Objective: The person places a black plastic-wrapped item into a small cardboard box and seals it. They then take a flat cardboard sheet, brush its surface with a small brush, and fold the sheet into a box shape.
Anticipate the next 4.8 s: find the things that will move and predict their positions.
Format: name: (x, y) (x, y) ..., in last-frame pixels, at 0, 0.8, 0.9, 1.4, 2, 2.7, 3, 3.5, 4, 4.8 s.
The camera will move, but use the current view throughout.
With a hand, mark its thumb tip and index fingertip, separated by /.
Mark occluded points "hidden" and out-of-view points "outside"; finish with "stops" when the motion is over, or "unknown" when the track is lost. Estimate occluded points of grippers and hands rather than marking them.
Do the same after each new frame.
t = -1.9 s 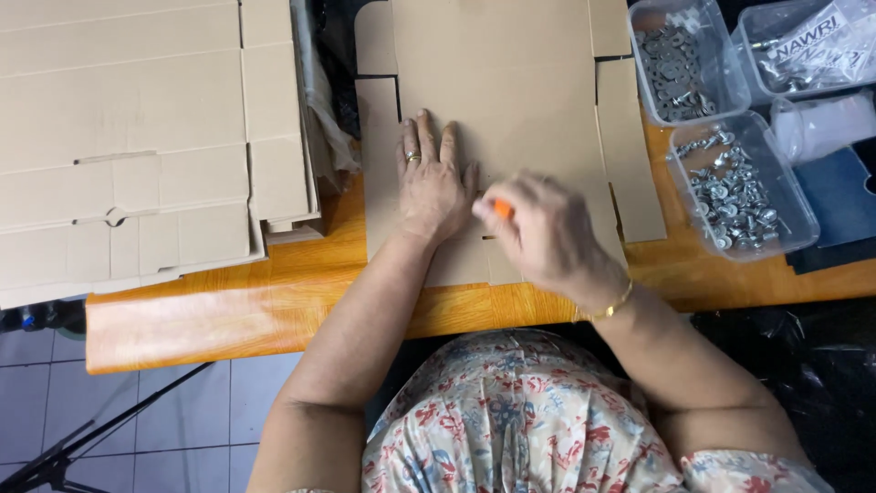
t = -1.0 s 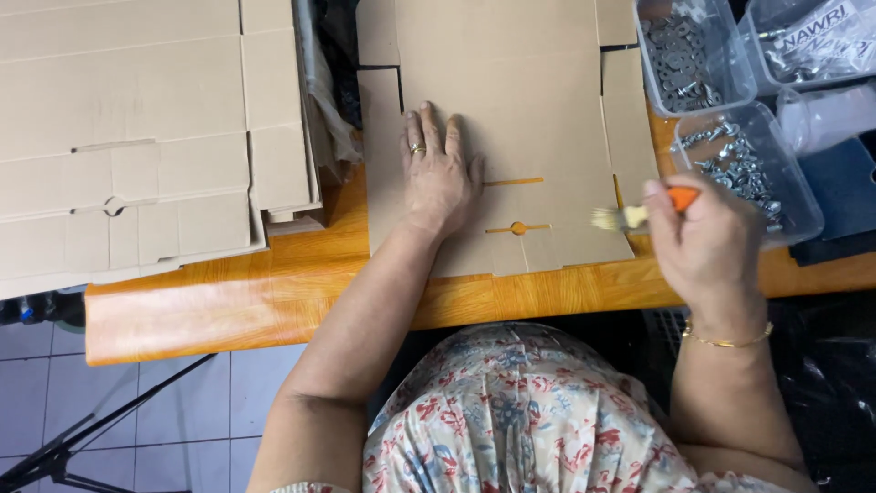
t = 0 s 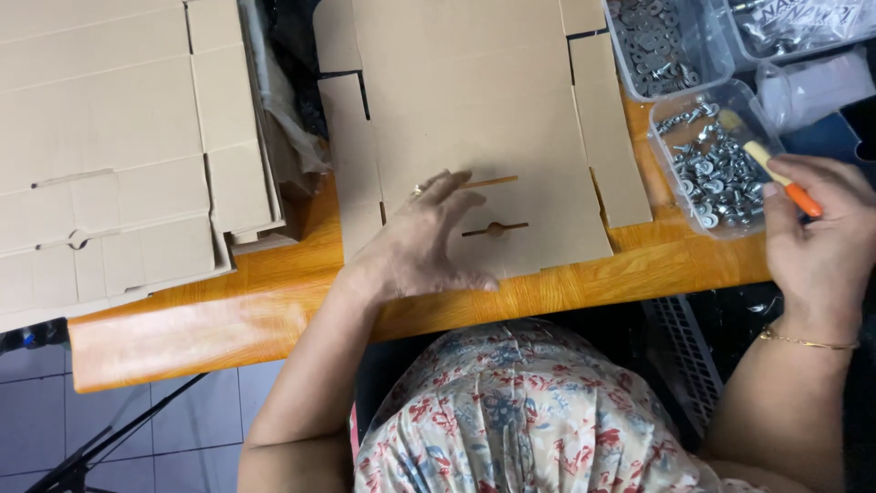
die-cut cardboard box sheet: (472, 82) (473, 80) (472, 81) (464, 76) (463, 92) (472, 88) (467, 111) stops
small brush with orange-tipped handle: (769, 163) (741, 171) (741, 171) (741, 171) (741, 171) (741, 171) (741, 171) (741, 171) (736, 165) (622, 82)
left hand: (488, 291)/(483, 200) (439, 235)/(431, 218) (432, 224)/(417, 206) (400, 163)/(375, 186) (399, 206)/(393, 188) (471, 230)/(450, 182) (477, 241)/(456, 186) (461, 242)/(458, 185) (458, 251)/(449, 207) (482, 170)/(455, 115)
right hand: (775, 183)/(769, 163) (604, 199)/(597, 196) (613, 187)/(607, 185) (594, 135)/(626, 96) (616, 202)/(606, 190) (539, 224)/(570, 176) (468, 283)/(491, 211) (496, 202)/(515, 143) (723, 176)/(761, 181) (662, 55)/(664, 47)

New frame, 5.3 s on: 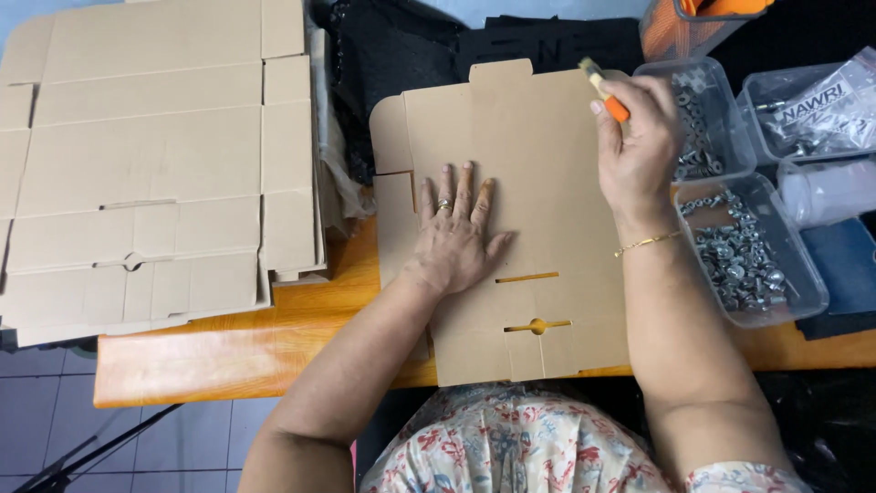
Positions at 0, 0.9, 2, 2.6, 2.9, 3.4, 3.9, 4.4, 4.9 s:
small brush with orange-tipped handle: (602, 89) (608, 104) (544, 153) (550, 158) (537, 143) (606, 165) (555, 180) (511, 163) (535, 136)
right hand: (585, 108)/(590, 95) (605, 113)/(605, 102) (557, 149)/(553, 145) (573, 143)/(569, 149) (549, 156)/(545, 143) (619, 131)/(624, 147) (583, 145)/(571, 154) (531, 163)/(527, 149) (551, 149)/(551, 131)

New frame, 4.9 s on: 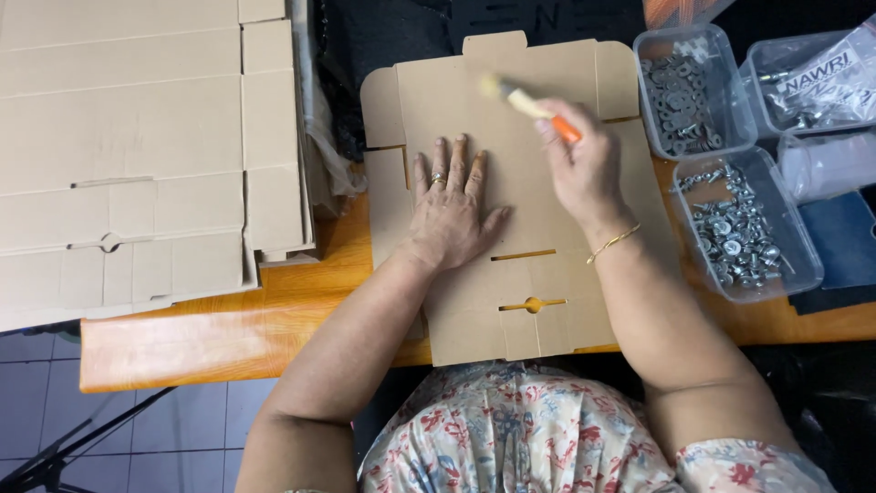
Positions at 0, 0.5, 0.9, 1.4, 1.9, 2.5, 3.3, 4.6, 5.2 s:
small brush with orange-tipped handle: (530, 107) (536, 138) (492, 221) (502, 222) (506, 215) (535, 179) (540, 168) (545, 160) (622, 113)
left hand: (507, 216)/(481, 156) (400, 131)/(400, 107) (409, 133)/(414, 117) (427, 138)/(429, 130) (437, 141)/(435, 135) (439, 141)/(435, 136) (441, 144)/(439, 140) (447, 146)/(438, 141) (449, 155)/(440, 149)
right hand: (546, 123)/(547, 103) (555, 128)/(542, 125) (507, 179)/(489, 187) (513, 166)/(503, 184) (524, 155)/(515, 175) (565, 134)/(551, 153) (563, 128)/(547, 154) (573, 113)/(561, 136) (655, 90)/(635, 100)

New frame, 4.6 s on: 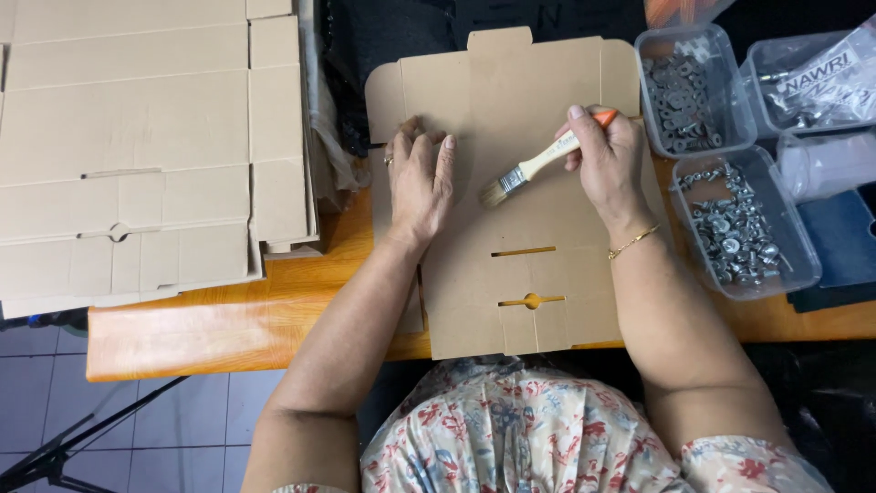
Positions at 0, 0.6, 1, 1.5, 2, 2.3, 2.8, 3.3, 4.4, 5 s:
small brush with orange-tipped handle: (549, 157) (625, 116) (546, 249) (571, 209) (572, 250) (645, 254) (642, 284) (665, 275) (800, 257) (778, 260)
left hand: (453, 143)/(443, 139) (454, 152)/(445, 147) (468, 158)/(448, 153) (469, 165)/(447, 156) (472, 181)/(448, 152) (473, 186)/(450, 153) (474, 186)/(450, 152) (474, 187)/(449, 153) (474, 223)/(463, 179) (434, 395)/(455, 280)
right hand: (577, 111)/(565, 134) (659, 87)/(639, 98) (564, 188)/(553, 207) (582, 170)/(575, 177) (568, 247)/(568, 235) (638, 246)/(634, 232) (624, 274)/(623, 256) (625, 272)/(628, 253) (798, 271)/(806, 254) (594, 375)/(592, 297)

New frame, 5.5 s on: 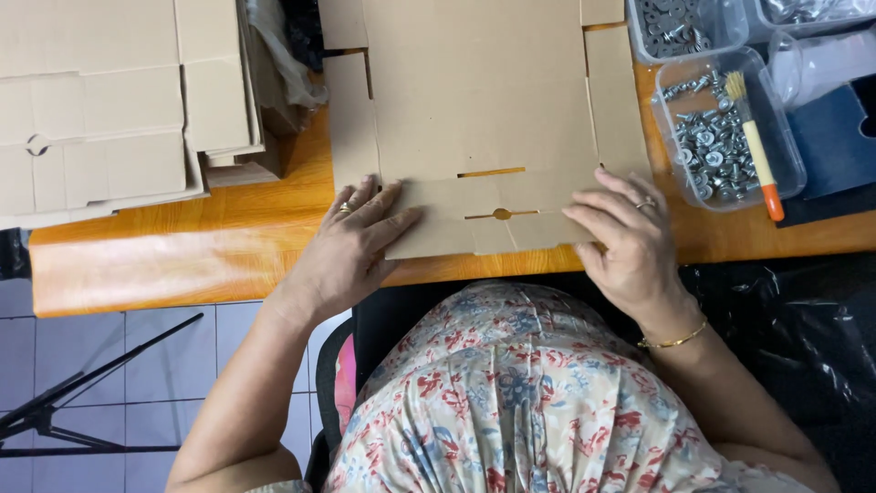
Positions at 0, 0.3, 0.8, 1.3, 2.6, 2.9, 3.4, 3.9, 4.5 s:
die-cut cardboard box sheet: (482, 93) (478, 79) (473, 68) (474, 78) (472, 61) (481, 59) (473, 70) (472, 66) (469, 65)
left hand: (405, 262)/(420, 212) (372, 290)/(345, 166) (355, 178)/(365, 167) (391, 164)/(402, 149) (365, 134)/(336, 126) (353, 133)/(321, 122) (386, 169)/(357, 158) (398, 165)/(346, 114) (408, 167)/(327, 108)
right hand: (568, 238)/(564, 208) (622, 175)/(616, 166) (621, 165)/(630, 153) (602, 180)/(606, 171) (593, 255)/(627, 144) (653, 160)/(654, 150) (609, 164)/(611, 155) (574, 176)/(593, 172) (571, 178)/(606, 131)

